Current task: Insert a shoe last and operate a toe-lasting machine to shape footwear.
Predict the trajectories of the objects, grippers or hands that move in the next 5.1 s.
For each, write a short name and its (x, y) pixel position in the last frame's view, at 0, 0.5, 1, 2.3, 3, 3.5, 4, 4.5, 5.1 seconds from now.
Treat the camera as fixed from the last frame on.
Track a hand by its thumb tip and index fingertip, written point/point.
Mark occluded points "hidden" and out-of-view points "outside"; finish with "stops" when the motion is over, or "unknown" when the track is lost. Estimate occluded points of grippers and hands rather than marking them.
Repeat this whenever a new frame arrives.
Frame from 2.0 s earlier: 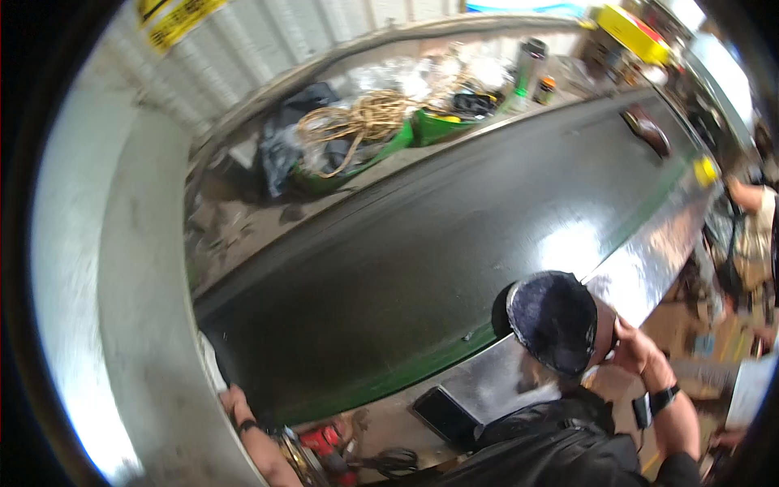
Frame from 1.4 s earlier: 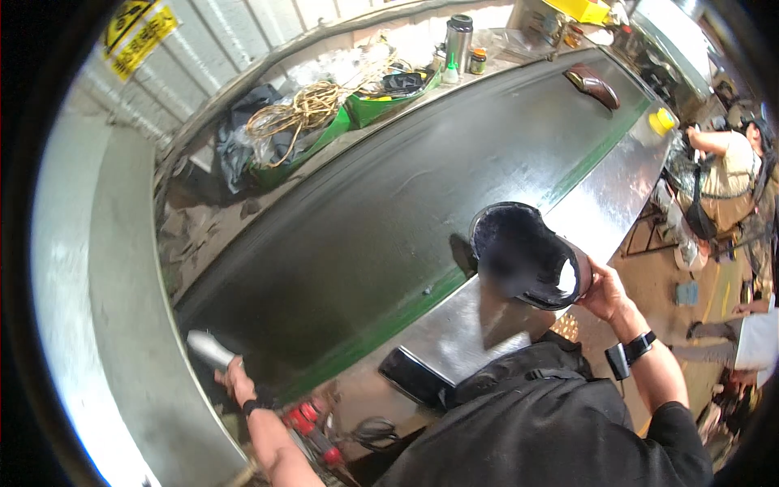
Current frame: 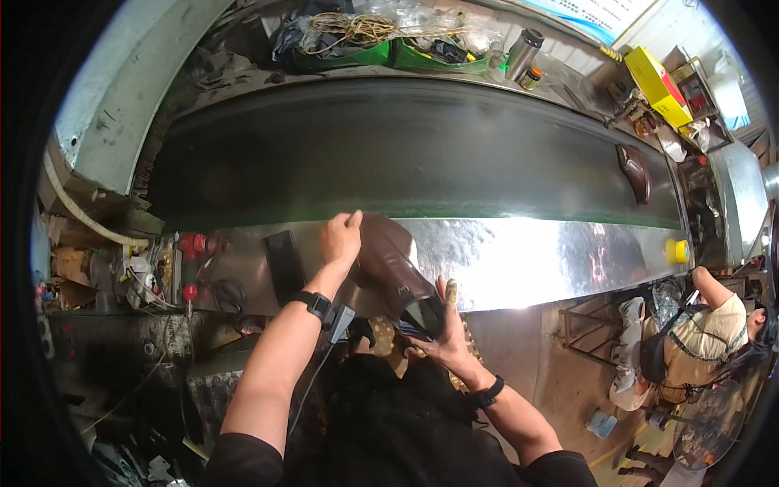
brown leather shoe upper: (396, 274) (406, 298) (296, 428) outside outside outside outside outside outside
green shoe last with white insole: (416, 314) (441, 342) (371, 472) outside outside outside outside outside outside
left hand: (359, 213)/(353, 220) (381, 250)/(367, 249) (246, 373)/(237, 368) outside outside outside outside outside outside
right hand: (410, 334)/(459, 281) (435, 357)/(444, 315) (327, 385)/(314, 347) (199, 478)/(194, 469) (195, 467)/(191, 459) (194, 451)/(195, 438) (211, 378)/(211, 349) (207, 381)/(194, 349) (217, 466)/(209, 460)

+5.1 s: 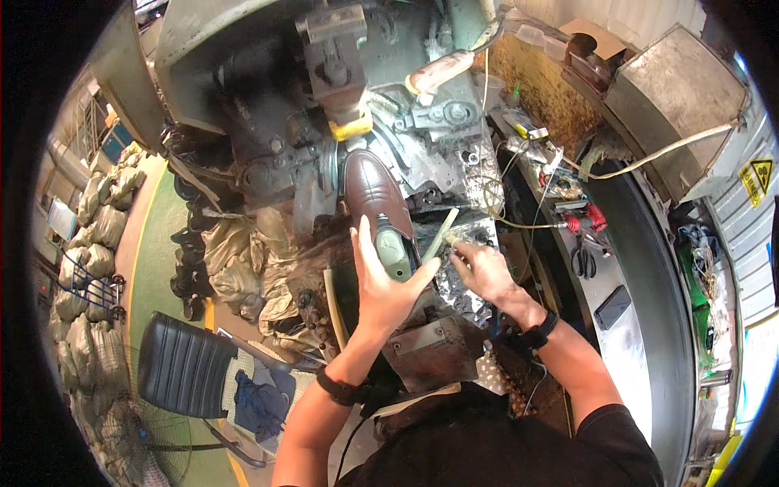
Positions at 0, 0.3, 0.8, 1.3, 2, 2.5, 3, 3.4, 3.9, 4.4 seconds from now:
brown leather shoe upper: (376, 207) (378, 219) (378, 223) (378, 223) (381, 222) (388, 223) (385, 224) (383, 220) (381, 220) (498, 348)
green shoe last with white insole: (392, 251) (387, 249) (384, 262) (384, 262) (382, 258) (388, 259) (393, 262) (396, 257) (404, 243) (520, 314)
left hand: (426, 264)/(361, 220) (408, 262)/(361, 220) (353, 255)/(344, 238) (350, 260)/(347, 255) (411, 270)/(350, 239) (422, 274)/(352, 234) (408, 281)/(366, 245) (345, 269)/(328, 250) (331, 273)/(326, 256) (505, 341)/(489, 266)
right hand: (454, 258)/(455, 246) (453, 263)/(452, 254) (452, 258)/(454, 254) (454, 257)/(450, 250) (458, 257)/(456, 253) (459, 255)/(462, 256) (463, 252)/(465, 252) (376, 294)/(434, 205) (386, 271)/(428, 203) (488, 416)/(544, 364)

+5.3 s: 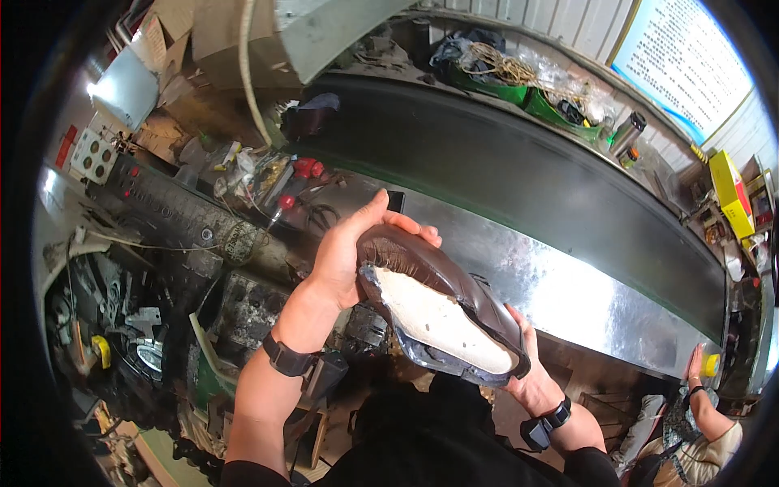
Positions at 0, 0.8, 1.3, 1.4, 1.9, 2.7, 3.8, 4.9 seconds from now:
brown leather shoe upper: (444, 298) (488, 260) (496, 260) (499, 252) (480, 297) (461, 308) (465, 299) (458, 283)
green shoe last with white insole: (438, 321) (462, 265) (481, 263) (487, 255) (466, 307) (448, 324) (452, 315) (445, 298)
left hand: (376, 191)/(412, 228) (433, 151)/(442, 177) (476, 149)/(490, 181) (474, 141)/(505, 169) (497, 204)/(515, 241) (457, 236)/(486, 244) (449, 225)/(476, 246) (455, 220)/(466, 228)
right hand: (505, 306)/(470, 309) (535, 274)/(512, 269) (533, 295)/(506, 289) (529, 288)/(501, 278) (520, 265)/(553, 228) (467, 264)/(494, 216) (468, 256)/(490, 207) (462, 251)/(489, 205)

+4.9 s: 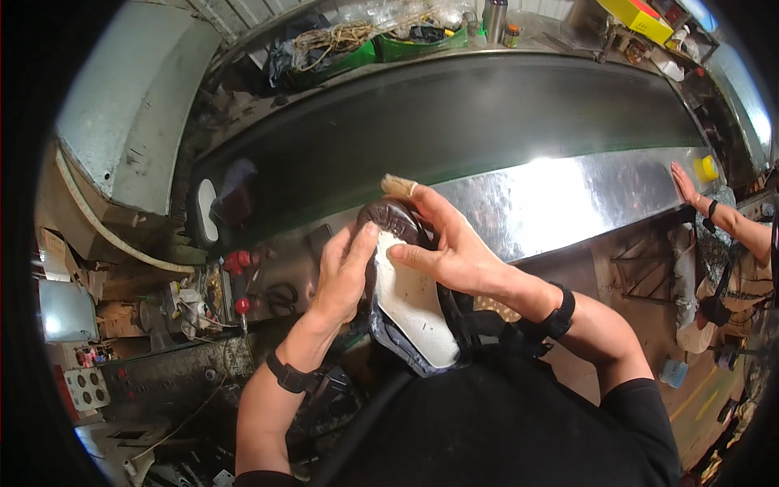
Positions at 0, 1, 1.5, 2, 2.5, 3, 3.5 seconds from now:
brown leather shoe upper: (409, 287) (419, 154) (443, 203) (426, 197) (530, 157) (572, 101) (572, 101)
green shoe last with white insole: (411, 302) (473, 303) (507, 303) (534, 269) (528, 165) hidden hidden
brown leather shoe upper: (235, 192) (235, 192) (235, 192) (235, 192) (235, 192) (238, 177) (386, 166)
green shoe last with white insole: (206, 211) (206, 211) (206, 211) (206, 211) (206, 211) (206, 211) (227, 196)
left hand: (369, 225)/(387, 221) (318, 147)/(306, 98) (445, 180)/(403, 96) (385, 169)/(383, 148) (341, 261)/(348, 278) (277, 199)/(266, 185) (242, 216)/(220, 211)
right hand: (393, 253)/(390, 187) (522, 244)/(485, 198) (528, 228)/(471, 229) (524, 243)/(529, 178) (568, 139)/(561, 139) (440, 257)/(437, 221) (474, 212)/(481, 205)

